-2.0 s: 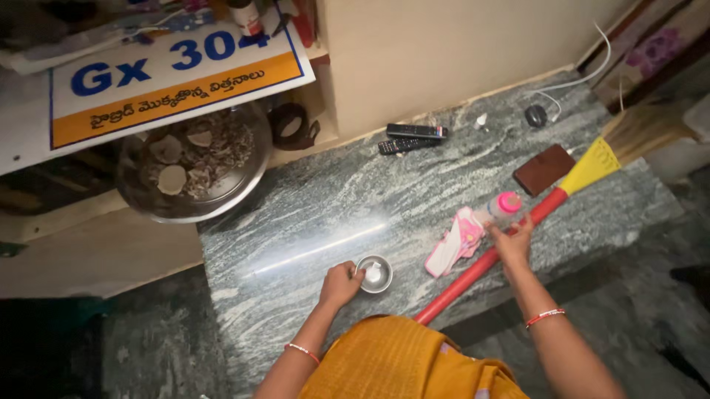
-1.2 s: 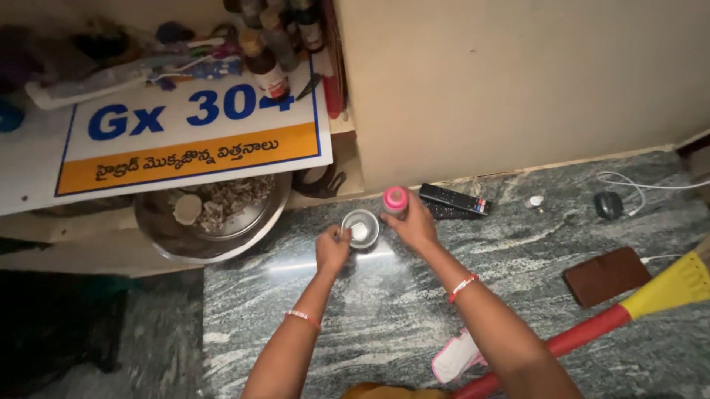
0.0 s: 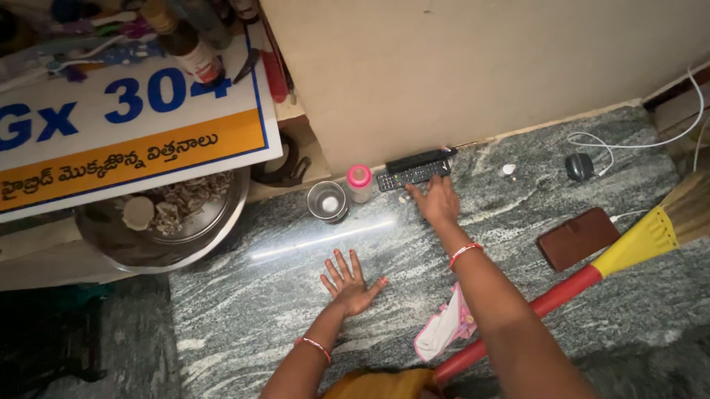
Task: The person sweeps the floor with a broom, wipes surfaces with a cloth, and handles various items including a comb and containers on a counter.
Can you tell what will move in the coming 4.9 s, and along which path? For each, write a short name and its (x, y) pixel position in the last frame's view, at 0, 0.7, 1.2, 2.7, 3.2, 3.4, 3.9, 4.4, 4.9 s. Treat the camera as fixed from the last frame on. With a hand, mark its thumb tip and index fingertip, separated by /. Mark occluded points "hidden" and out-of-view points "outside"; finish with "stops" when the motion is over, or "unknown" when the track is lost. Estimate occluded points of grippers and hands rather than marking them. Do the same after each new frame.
tiny white bottle: (508, 171) (489, 166) (461, 155) (461, 155) (461, 155) (461, 155) hidden hidden hidden
left hand: (387, 279)/(350, 249) (388, 281)/(350, 251) (386, 294)/(349, 250) (362, 391)/(351, 342) outside outside outside outside outside
right hand: (407, 188)/(430, 188) (479, 167)/(495, 161) (456, 223)/(457, 213) outside/(412, 390) outside outside outside outside outside

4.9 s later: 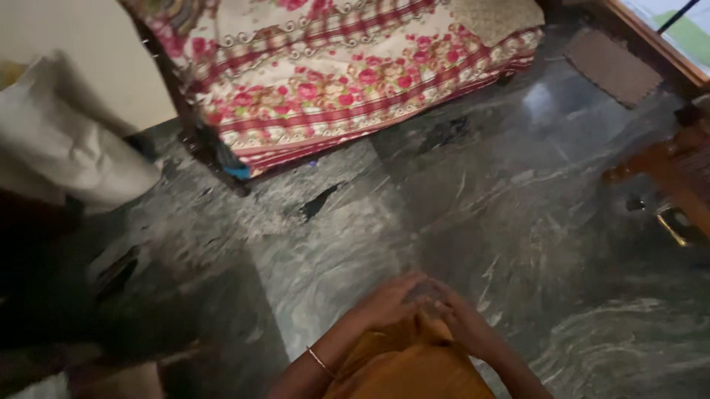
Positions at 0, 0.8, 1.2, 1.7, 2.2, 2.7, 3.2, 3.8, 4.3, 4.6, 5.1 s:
small white cap: hidden hidden hidden hidden hidden hidden hidden hidden (416, 47) outside (539, 78)
left hand: (425, 300)/(422, 275) (405, 114)/(386, 102) (367, 45)/(351, 37) (339, 41)/(321, 37) (342, 46)/(320, 39) (359, 92)/(354, 93) (339, 163)/(332, 172) (338, 135)/(341, 141) (400, 45)/(406, 40) outside (541, 83)/(526, 90)
right hand: (436, 301)/(431, 282) (412, 84)/(402, 73) (406, 45)/(400, 38) (401, 46)/(397, 39) (390, 42)/(385, 32) (423, 63)/(416, 54) (402, 53)/(393, 42) (437, 58)/(432, 56) (453, 1)/(443, 3) outside (546, 70)/(534, 79)

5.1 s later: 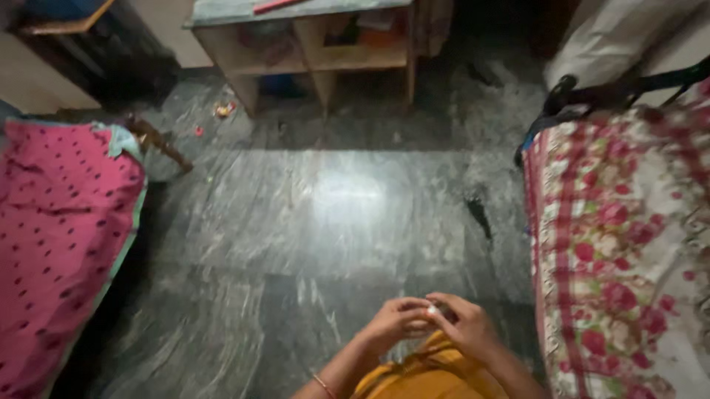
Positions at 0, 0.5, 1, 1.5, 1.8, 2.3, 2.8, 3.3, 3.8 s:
small white cap: (432, 311) (328, 301) (343, 190) (314, 90) (306, 42) (327, 19) outside hidden hidden
left hand: (424, 311)/(431, 306) (322, 301)/(327, 293) (328, 192)/(339, 196) (300, 100)/(313, 101) (291, 45)/(303, 48) (301, 5)/(308, 10) outside outside/(296, 0) outside
right hand: (433, 312)/(431, 295) (328, 309)/(320, 300) (341, 196)/(340, 190) (315, 91)/(312, 89) (305, 43)/(305, 40) (326, 18)/(325, 20) outside outside outside

